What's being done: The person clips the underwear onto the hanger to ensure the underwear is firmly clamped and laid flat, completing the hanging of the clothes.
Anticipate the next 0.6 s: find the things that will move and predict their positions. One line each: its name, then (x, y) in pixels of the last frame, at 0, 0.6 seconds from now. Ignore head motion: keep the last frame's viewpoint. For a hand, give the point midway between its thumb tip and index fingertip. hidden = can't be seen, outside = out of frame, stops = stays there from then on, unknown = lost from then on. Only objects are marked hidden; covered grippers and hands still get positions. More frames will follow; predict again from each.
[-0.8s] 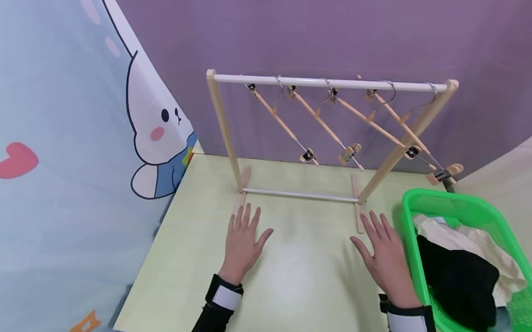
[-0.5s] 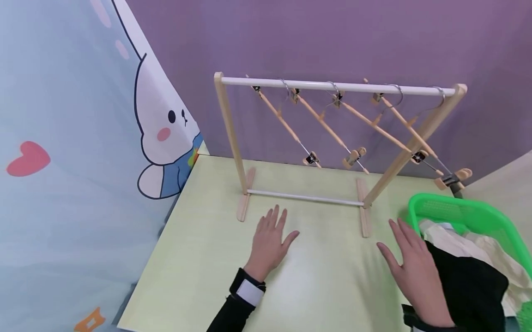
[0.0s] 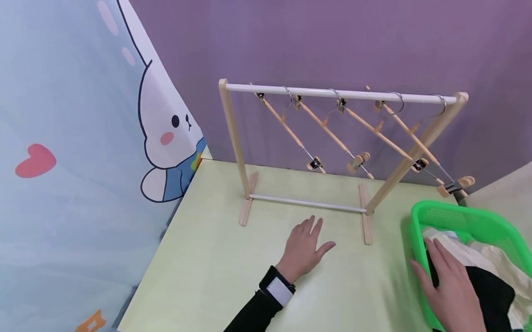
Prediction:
black boxer underwear: (489, 295) (487, 281)
left hand: (325, 231) (356, 241)
right hand: (420, 249) (445, 265)

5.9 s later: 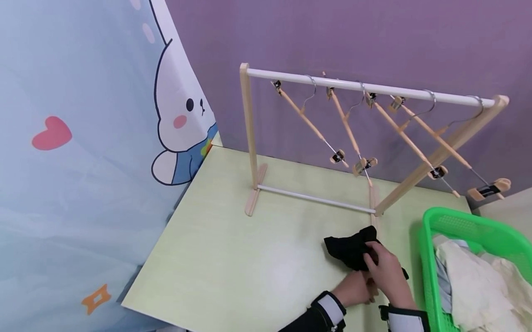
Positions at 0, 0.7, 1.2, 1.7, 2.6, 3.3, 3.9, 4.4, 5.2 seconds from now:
black boxer underwear: (352, 249) (352, 251) (348, 252) (350, 253) (338, 252) (335, 266) (324, 253) (317, 246) (312, 265)
right hand: (364, 250) (351, 260) (344, 256) (342, 248) (351, 253) (337, 251) (346, 256) (366, 258) (347, 250)

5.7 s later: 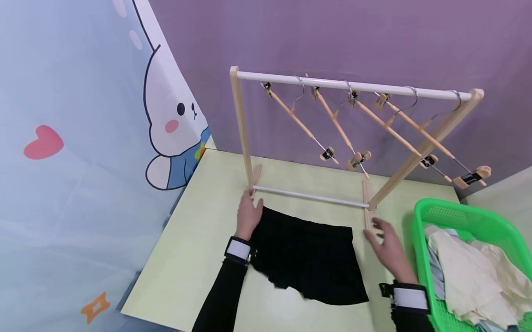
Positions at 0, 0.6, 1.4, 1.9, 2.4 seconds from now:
wooden clip hanger: (420, 129) (420, 129) (419, 130) (430, 140) hidden
left hand: (257, 195) (249, 163) stops
right hand: (369, 225) (483, 186) (470, 175) (481, 189) unknown

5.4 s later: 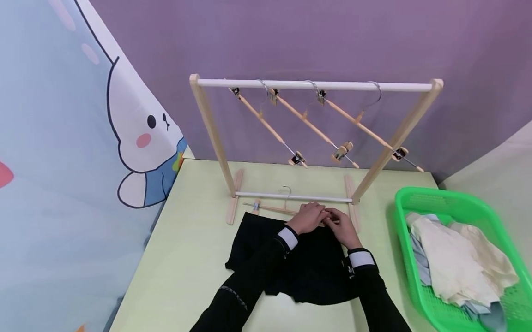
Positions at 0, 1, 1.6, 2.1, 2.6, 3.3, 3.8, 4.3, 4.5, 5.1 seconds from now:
black boxer underwear: (303, 263) (305, 260) (304, 260) (301, 258) (295, 255) (288, 256) (281, 258) (278, 264) stops
wooden clip hanger: (284, 211) (283, 209) (284, 209) (285, 211) (289, 212) (284, 212) (291, 215) (292, 221) stops
left hand: (327, 213) (326, 208) (326, 207) (326, 208) (284, 204) (256, 210) (256, 213) (257, 217) (253, 218) (253, 218)
right hand: (323, 214) (327, 225) (327, 220) (329, 217) (328, 208) (282, 207) (259, 212) (257, 209) stops

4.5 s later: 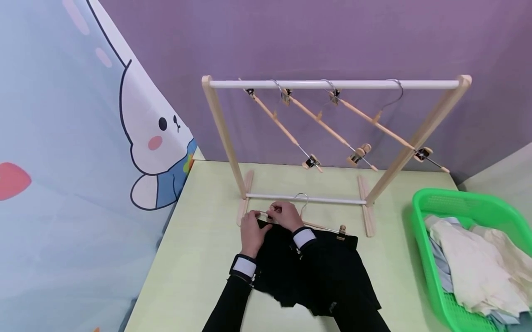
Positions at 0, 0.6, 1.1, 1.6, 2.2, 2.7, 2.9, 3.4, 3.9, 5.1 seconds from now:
black boxer underwear: (291, 267) (290, 266) (291, 268) (303, 272) (305, 273) (309, 274) (320, 269) (364, 228) (394, 205) (399, 172)
wooden clip hanger: (306, 223) (307, 221) (310, 230) (299, 226) (300, 227) (315, 229) (326, 224) (376, 197) (402, 174) (411, 131)
left hand: (265, 220) (264, 220) (263, 217) (263, 219) (252, 209) (239, 174) stops
right hand: (267, 212) (267, 208) (267, 213) (318, 214) (336, 239) (345, 239) (356, 238) (403, 222) (441, 210) (451, 166)

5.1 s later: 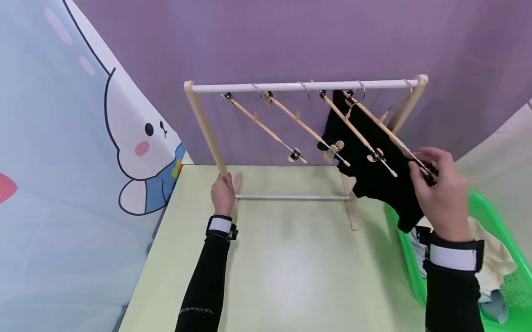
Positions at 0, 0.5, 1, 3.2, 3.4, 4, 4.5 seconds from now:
cream underwear: (490, 256) (490, 256) (490, 256) (442, 252) (455, 240) (381, 272) (382, 257)
left hand: (227, 176) (228, 180) (256, 210) unknown
right hand: (415, 157) (411, 193) (417, 234) (466, 224) (498, 202) (393, 228) (355, 252)

